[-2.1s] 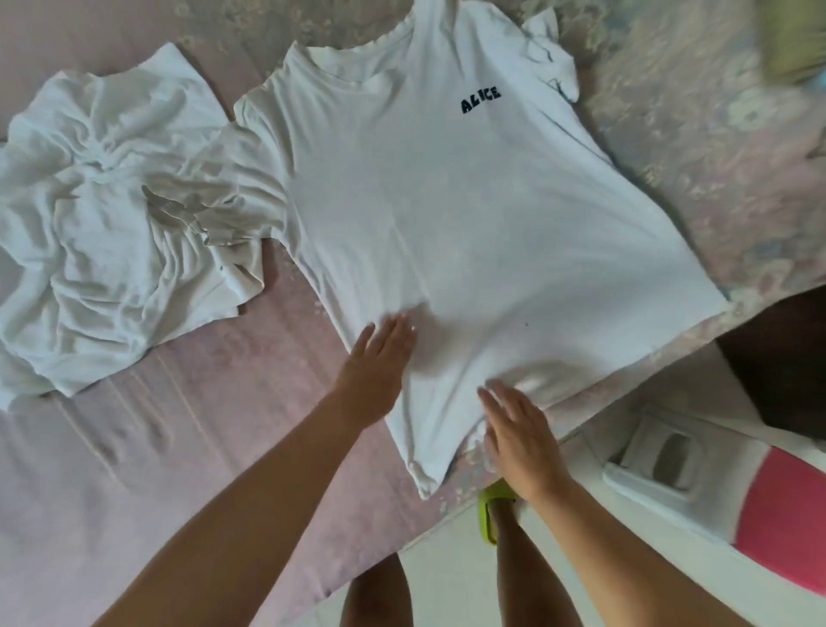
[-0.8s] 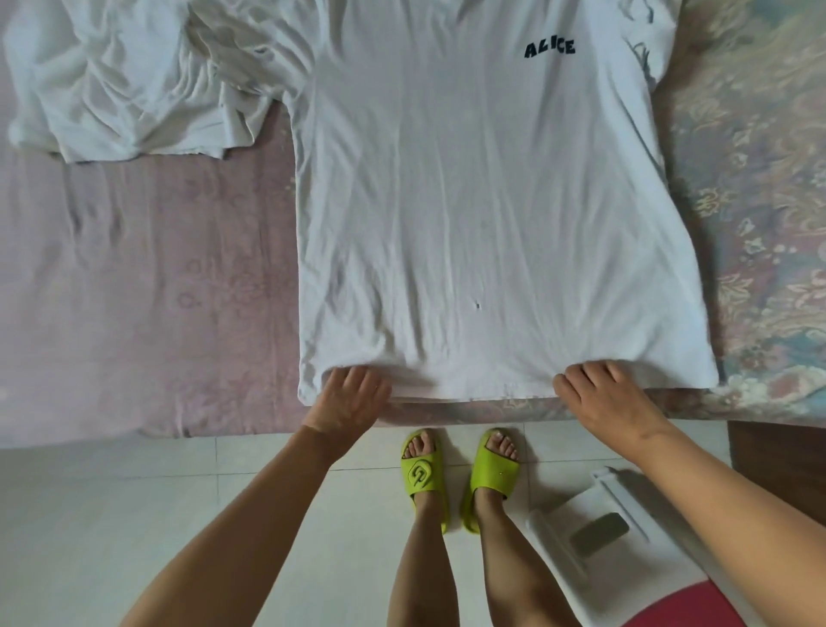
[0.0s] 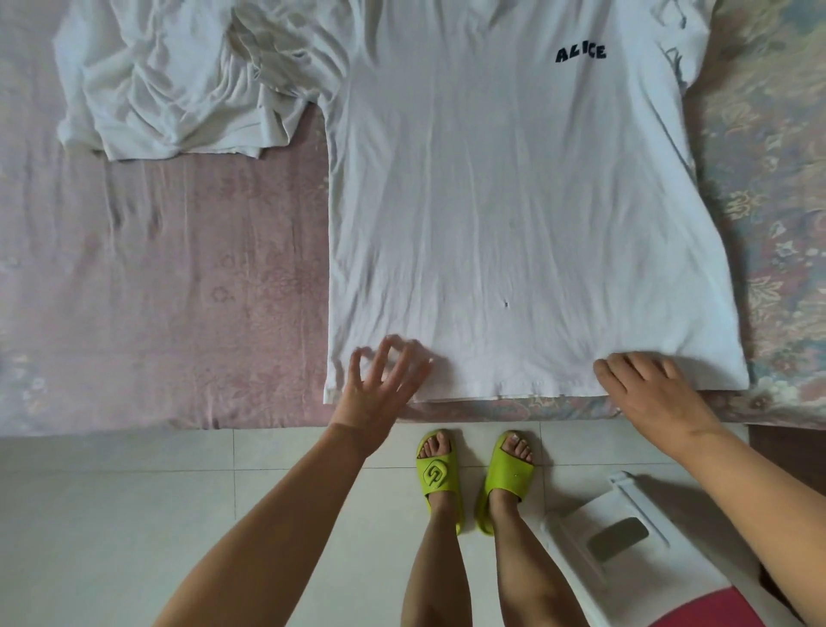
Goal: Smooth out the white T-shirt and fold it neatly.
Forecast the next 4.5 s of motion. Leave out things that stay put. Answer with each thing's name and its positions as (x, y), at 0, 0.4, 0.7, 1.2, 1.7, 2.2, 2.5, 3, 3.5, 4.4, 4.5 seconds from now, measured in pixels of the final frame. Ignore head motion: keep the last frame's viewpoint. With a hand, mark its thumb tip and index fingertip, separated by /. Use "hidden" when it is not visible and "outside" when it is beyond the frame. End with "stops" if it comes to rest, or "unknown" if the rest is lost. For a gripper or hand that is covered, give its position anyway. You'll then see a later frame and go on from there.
white T-shirt with ALICE print: (516, 181) (513, 183) (500, 186) (499, 179) (486, 154) (499, 153) (527, 140) (527, 145) (541, 130) (543, 143) (546, 137)
left hand: (377, 402)/(419, 355) (429, 402)/(460, 356) (616, 397)/(637, 344) (614, 259)/(603, 213) (635, 133)/(615, 91) (641, 128)/(619, 91) (697, 68)/(660, 71) (774, 81)/(742, 65) outside/(764, 29) outside outside
right hand: (649, 399)/(613, 361) (682, 385)/(654, 342) (702, 370)/(679, 339) (673, 272)/(660, 237) outside (676, 9)/(686, 6) outside outside outside outside outside

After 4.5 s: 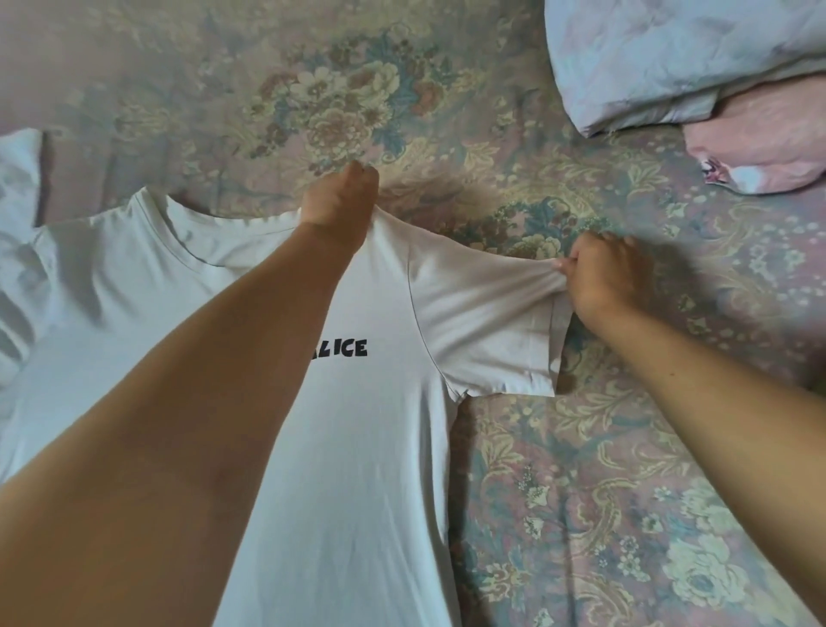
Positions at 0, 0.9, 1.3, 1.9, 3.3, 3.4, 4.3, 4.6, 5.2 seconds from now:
white T-shirt with ALICE print: (281, 452) (315, 450) (226, 447) (169, 499) (196, 449) (197, 451) (194, 457) (202, 458) (172, 492)
left hand: (341, 203)/(355, 181) (404, 247)/(402, 203) (459, 314)/(447, 273) (249, 249)/(327, 270) (137, 260)/(131, 262) (135, 261)/(130, 263) (149, 297)/(111, 274) (246, 328)/(242, 285) (242, 592)/(257, 523)
right hand: (557, 255)/(577, 256) (534, 336)/(548, 354) (537, 372)/(551, 392) (337, 320)/(333, 324) (363, 214)/(374, 212) (369, 208)/(375, 208) (356, 203)/(369, 184) (275, 302)/(302, 260) outside

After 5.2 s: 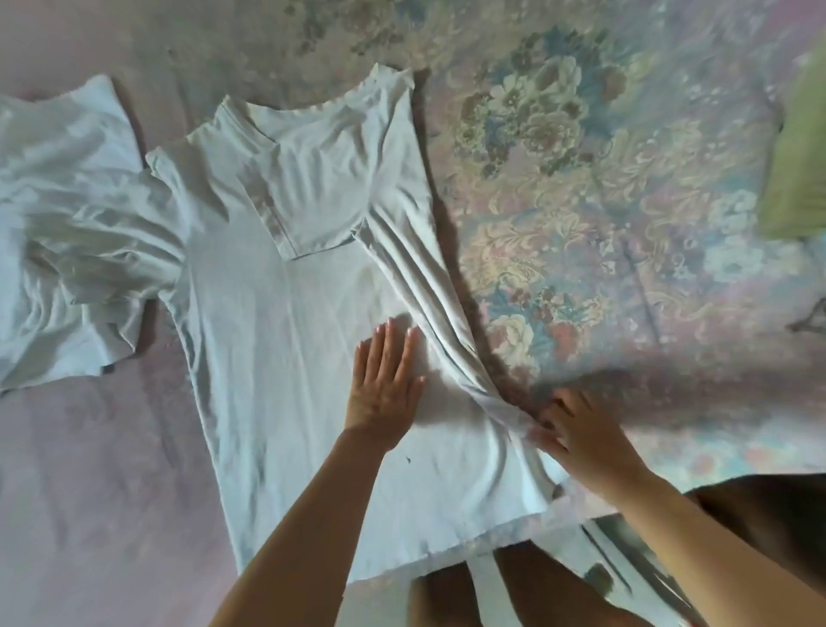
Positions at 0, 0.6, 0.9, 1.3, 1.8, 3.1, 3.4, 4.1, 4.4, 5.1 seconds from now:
white T-shirt with ALICE print: (342, 317) (343, 395) (343, 388) (356, 375) (348, 376) (305, 365) (304, 358) (385, 336) (352, 320) (359, 298)
left hand: (417, 370)/(405, 334) (435, 485)/(444, 502) (449, 496)/(441, 500) (475, 511)/(472, 539) (470, 532)/(456, 477) (99, 281)/(117, 234) (79, 243)/(96, 239) (311, 167)/(332, 153) (229, 191)/(221, 140) (221, 135)/(222, 132)
right hand: (529, 432)/(552, 434) (487, 566)/(468, 537) (517, 484)/(534, 492) (556, 490)/(558, 491) (480, 519)/(480, 465) (174, 330)/(190, 279) (180, 358)/(210, 303) (339, 296)/(353, 289) (317, 179)/(340, 159) (351, 133)/(375, 137)

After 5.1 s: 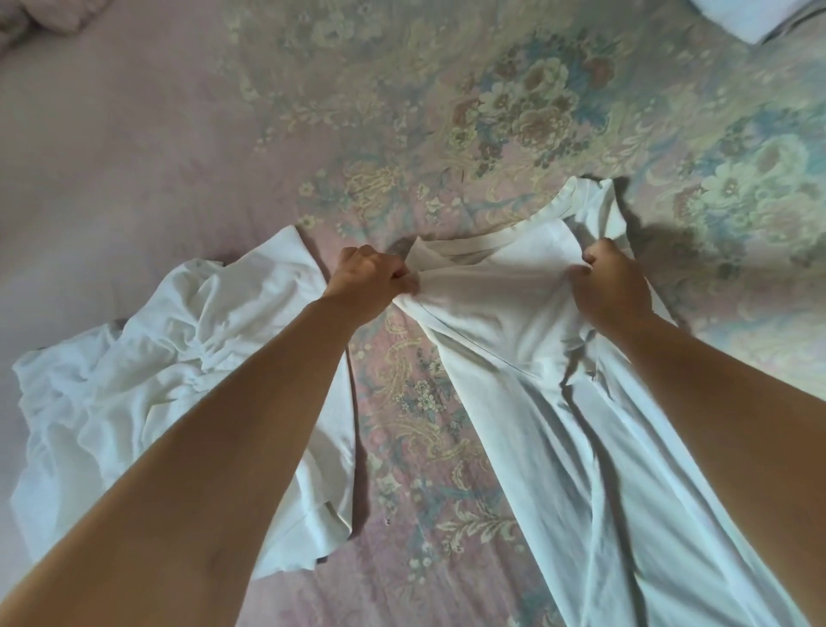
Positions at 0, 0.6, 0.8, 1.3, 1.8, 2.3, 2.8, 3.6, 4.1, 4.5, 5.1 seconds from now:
white T-shirt with ALICE print: (600, 440) (607, 443) (604, 436) (626, 472) (637, 481) (642, 474) (653, 496) (674, 593) (676, 587) (663, 566) (634, 510)
left hand: (421, 271)/(411, 265) (475, 304)/(467, 261) (501, 332)/(500, 284) (547, 452)/(525, 386) outside outside outside outside outside/(520, 625) outside (465, 444)/(459, 439)
right hand: (569, 252)/(583, 250) (534, 285)/(541, 242) (521, 313)/(529, 277) (605, 483)/(605, 429) outside outside outside outside (802, 551)/(800, 521) (770, 524)/(816, 556) (685, 331)/(706, 334)

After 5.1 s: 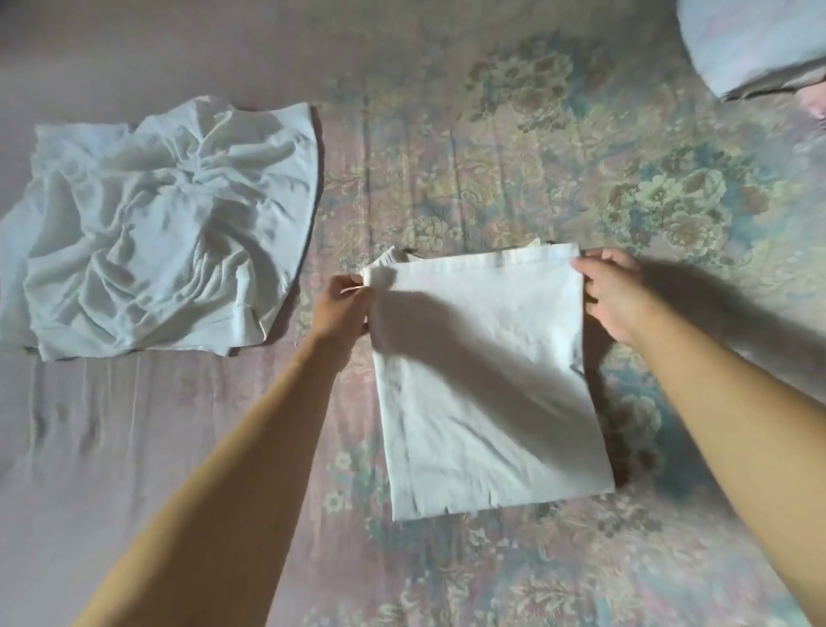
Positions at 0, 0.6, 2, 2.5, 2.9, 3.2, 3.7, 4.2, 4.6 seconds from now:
white T-shirt with ALICE print: (484, 381) (481, 376) hidden hidden outside (538, 348) (518, 379) (514, 411) (515, 405)
left hand: (377, 293)/(373, 286) (384, 289)/(348, 268) unknown
right hand: (568, 261)/(579, 262) (533, 261)/(561, 244) unknown

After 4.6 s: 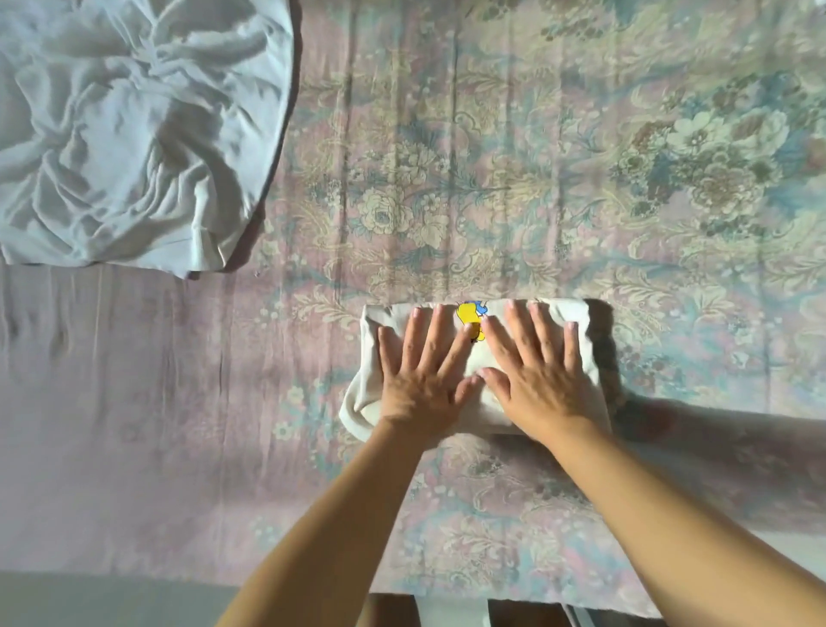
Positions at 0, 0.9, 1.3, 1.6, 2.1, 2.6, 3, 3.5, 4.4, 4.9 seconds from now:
white T-shirt with ALICE print: (475, 366) (472, 369) (470, 368) (472, 371) (551, 369) (549, 370) (530, 362) (533, 364) outside outside
left hand: (472, 370)/(462, 316) (434, 348)/(441, 297) (413, 351)/(393, 294) (398, 353)/(368, 336) (574, 363)/(545, 325) (535, 362)/(536, 306) (527, 356)/(526, 303) (499, 433)/(534, 339) outside outside
right hand: (483, 367)/(489, 311) (492, 343)/(494, 292) (476, 388)/(483, 332) (479, 393)/(490, 343) (618, 323)/(586, 332) (593, 368)/(609, 326) (539, 362)/(549, 320) (523, 441)/(549, 352) unknown

